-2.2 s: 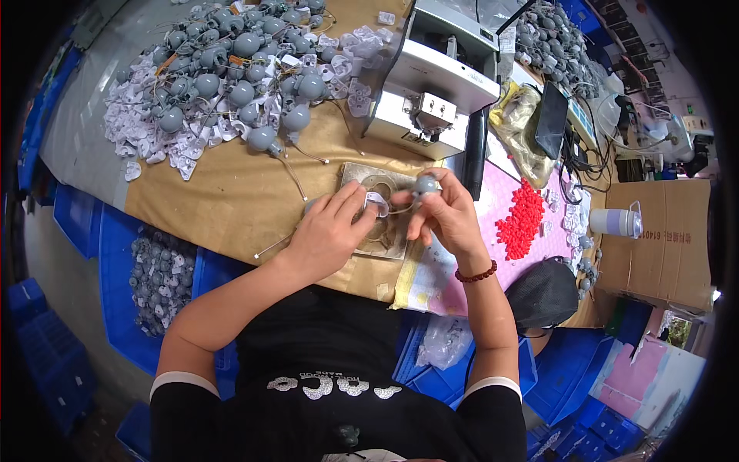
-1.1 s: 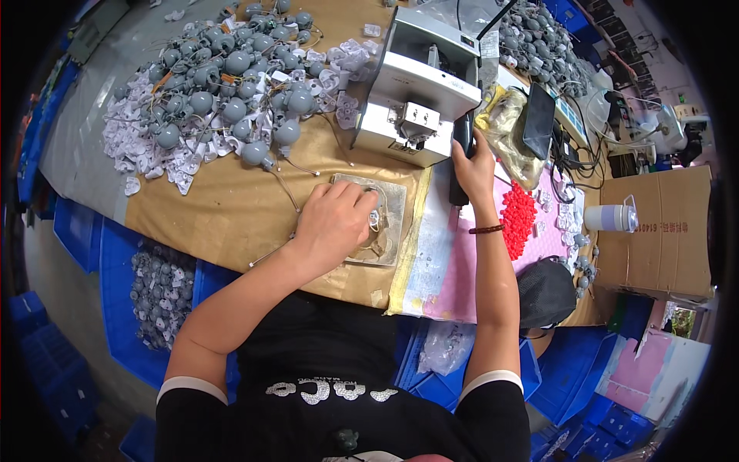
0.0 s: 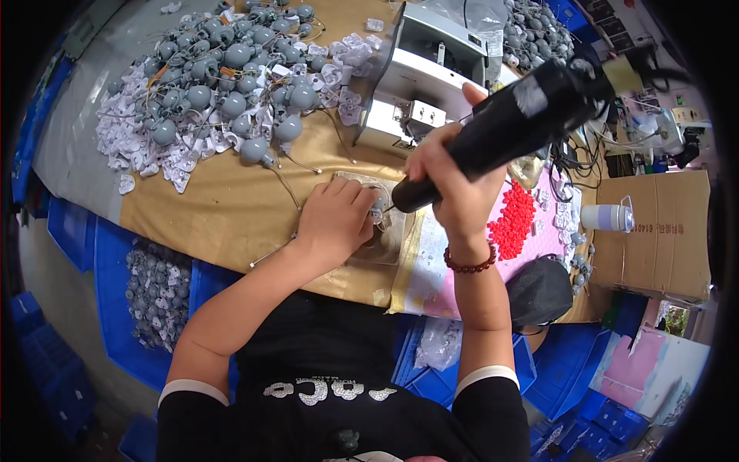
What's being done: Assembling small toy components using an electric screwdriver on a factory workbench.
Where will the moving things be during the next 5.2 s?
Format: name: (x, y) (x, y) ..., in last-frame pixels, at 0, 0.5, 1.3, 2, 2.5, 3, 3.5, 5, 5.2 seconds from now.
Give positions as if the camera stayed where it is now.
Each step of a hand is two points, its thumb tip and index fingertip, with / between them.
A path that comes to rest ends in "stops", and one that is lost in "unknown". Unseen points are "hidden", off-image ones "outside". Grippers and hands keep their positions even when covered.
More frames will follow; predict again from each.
black electric screwdriver: (508, 127) (495, 167) (487, 194) (465, 153) stops
gray ball toy part with cord: (378, 201) (373, 208) (370, 207) (376, 211) (367, 220) hidden hidden hidden hidden
left hand: (366, 220)/(372, 197) (363, 219)/(370, 199) (359, 221)/(370, 199) (361, 227)/(366, 204) (341, 240)/(352, 218) (278, 198)/(290, 166) (328, 145)/(341, 121) (347, 183)/(357, 144) (308, 110)/(313, 82)
right hand: (422, 143)/(462, 84) (396, 184)/(442, 121) (386, 207)/(413, 158) (401, 205)/(406, 188) (410, 181)/(401, 178) (511, 206)/(512, 202) (505, 202)/(503, 196) (376, 226)/(373, 217) (372, 227)/(368, 216)

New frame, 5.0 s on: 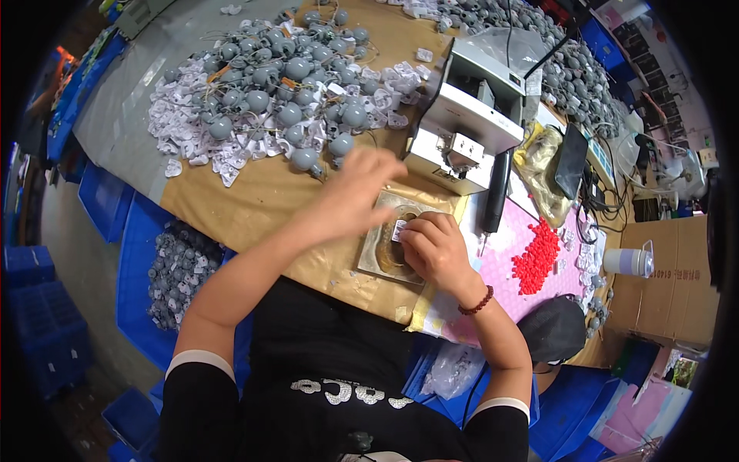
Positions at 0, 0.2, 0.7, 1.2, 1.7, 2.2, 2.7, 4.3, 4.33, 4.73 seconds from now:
gray ball toy part with cord: hidden hidden (362, 57) (303, 23) (403, 199) (375, 260) (385, 244) (385, 235) (386, 236) (427, 234)
left hand: (386, 202)/(400, 168) (357, 130)/(364, 104) (366, 81)/(374, 44) (323, 49)/(328, 17) (388, 229)/(412, 199) (384, 270)/(386, 236) (389, 254)/(395, 224) (381, 249)/(399, 234) stops
right hand: (408, 246)/(407, 237) (404, 247)/(402, 236) (442, 222)/(449, 202) (446, 223)/(443, 212) (424, 230)/(424, 186) (410, 257)/(404, 246) (417, 253)/(405, 234) (448, 248)/(449, 230) (449, 247)/(450, 228) (432, 240)/(428, 218)

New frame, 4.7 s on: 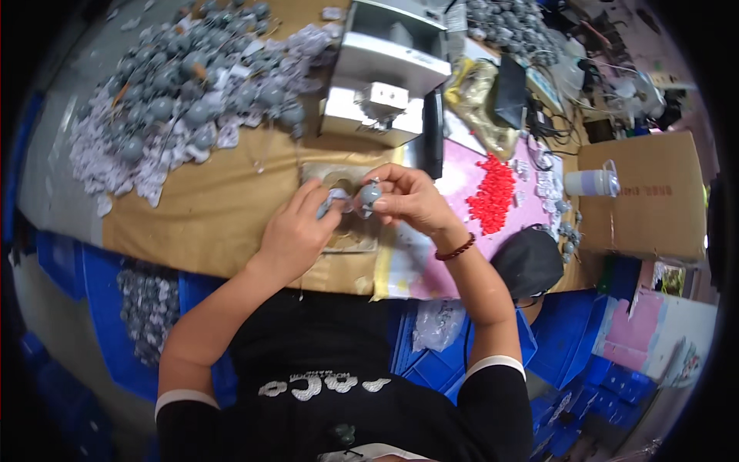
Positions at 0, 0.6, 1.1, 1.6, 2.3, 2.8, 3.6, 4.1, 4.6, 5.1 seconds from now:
black electric screwdriver: (433, 135) (433, 135) (435, 131) (542, 86) (454, 110) (455, 157) (458, 116) (429, 137) stops
gray ball toy part with cord: (367, 196) (346, 187) (349, 193) (349, 193) (344, 191) (343, 195) (342, 192) (347, 195) (348, 201) hidden
left hand: (322, 226)/(338, 204) (335, 218)/(339, 198) (338, 210)/(346, 187) (339, 210)/(342, 187) (340, 210)/(338, 188) (338, 208)/(338, 190) (336, 210)/(336, 185) (338, 214)/(340, 191) (336, 219)/(339, 196) (171, 242)/(164, 223)
right hand: (373, 202)/(364, 179) (345, 201)/(357, 168) (427, 124)/(446, 107) (448, 81)/(506, 34) (356, 152)/(398, 77) (348, 184)/(396, 109) (386, 146)/(420, 93) (385, 171)/(390, 153) (374, 144)/(367, 149) (480, 159)/(476, 160)

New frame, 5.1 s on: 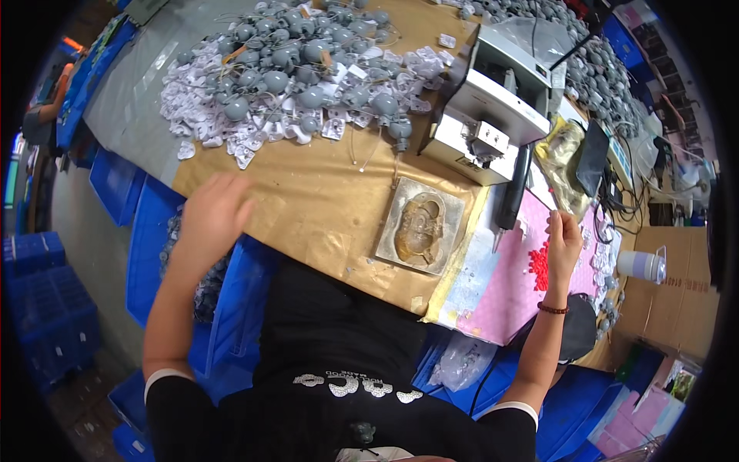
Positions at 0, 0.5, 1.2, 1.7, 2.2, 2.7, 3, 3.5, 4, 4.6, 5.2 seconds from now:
gray ball toy part with cord: (385, 105) (385, 105) (385, 105) (392, 112) (395, 298) (382, 268) (404, 261) (437, 248) (467, 236) (460, 213) (433, 208)
left hand: (250, 206)/(249, 186) (333, 140)/(335, 124) (420, 233)/(432, 213) (410, 122)/(403, 95) (438, 255)/(445, 258) (401, 273)/(400, 265) (398, 267)/(402, 257) (389, 234)/(411, 212) (409, 240)/(419, 222) (403, 239)/(422, 222) (412, 232)/(423, 212)
right hand: (553, 216)/(548, 216) (553, 226)/(552, 219) (470, 230)/(474, 221) (425, 236)/(424, 223) (449, 253)/(454, 215) (435, 236)/(429, 223) (431, 241)/(425, 224) (433, 249)/(429, 226) (461, 238)/(467, 222) (457, 223)/(456, 199) (428, 220)/(445, 199)

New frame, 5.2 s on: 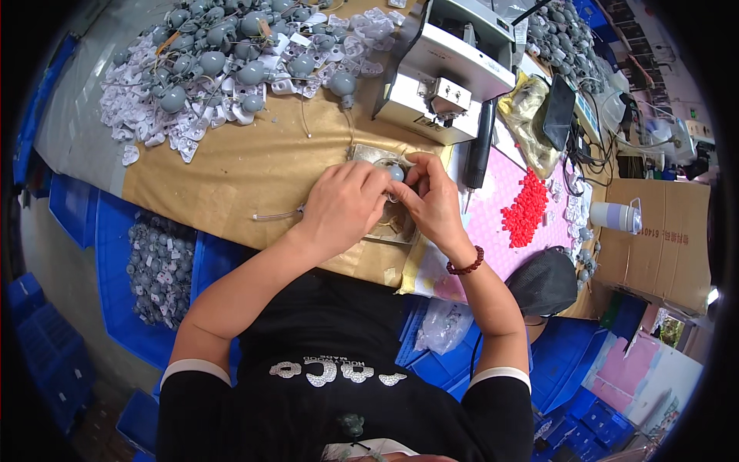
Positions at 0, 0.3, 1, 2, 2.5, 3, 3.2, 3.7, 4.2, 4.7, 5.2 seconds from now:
black electric screwdriver: (480, 144) (480, 144) (592, 120) (522, 138) (505, 183) (494, 149) (545, 131) (480, 138) stops
gray ball toy part with cord: (394, 174) (395, 177) (393, 181) (392, 179) (390, 183) (388, 177) (388, 174) (392, 188) (370, 195) hidden hidden
left hand: (375, 202)/(384, 180) (380, 195)/(387, 174) (382, 197)/(389, 176) (378, 195)/(384, 177) (378, 193)/(383, 177) (377, 195)/(385, 173) (376, 195)/(382, 168) (378, 201)/(386, 180) (344, 212)/(358, 190) (205, 194)/(211, 171) (311, 101)/(310, 93)
right hand: (389, 187)/(406, 163) (467, 148)/(487, 130) (528, 85)/(575, 59) (427, 146)/(482, 85) (401, 177)/(450, 119) (411, 168)/(450, 108) (498, 127)/(511, 110) (413, 171)/(417, 155) (409, 170)/(402, 156) (526, 184)/(524, 174) (519, 188)/(517, 178)

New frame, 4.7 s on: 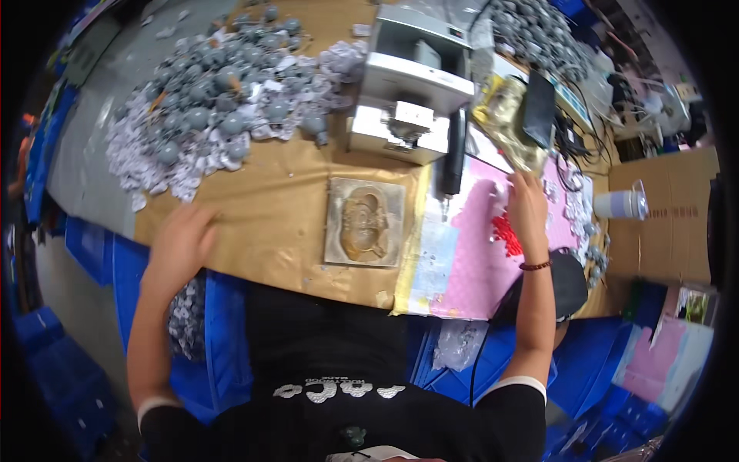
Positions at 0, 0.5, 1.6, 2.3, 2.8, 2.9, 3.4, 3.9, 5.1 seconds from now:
gray ball toy part with cord: (314, 124) (314, 124) (319, 138) (345, 256) (315, 257) (326, 259) (321, 231) hidden (407, 213)
left hand: (205, 235)/(208, 215) (290, 142)/(288, 134) (317, 159)/(330, 130) (333, 302)/(354, 238) (328, 267)/(329, 250) (334, 267)/(337, 251) (324, 253)/(336, 237) (335, 245)/(347, 223) (347, 240)/(362, 217)
right hand: (513, 189)/(509, 179) (508, 194)/(504, 184) (371, 229)/(365, 219) (381, 222)/(378, 183) (382, 231)/(373, 223) (379, 227)/(369, 218) (383, 240)/(364, 218) (379, 238)/(367, 215) (401, 205)/(397, 201)

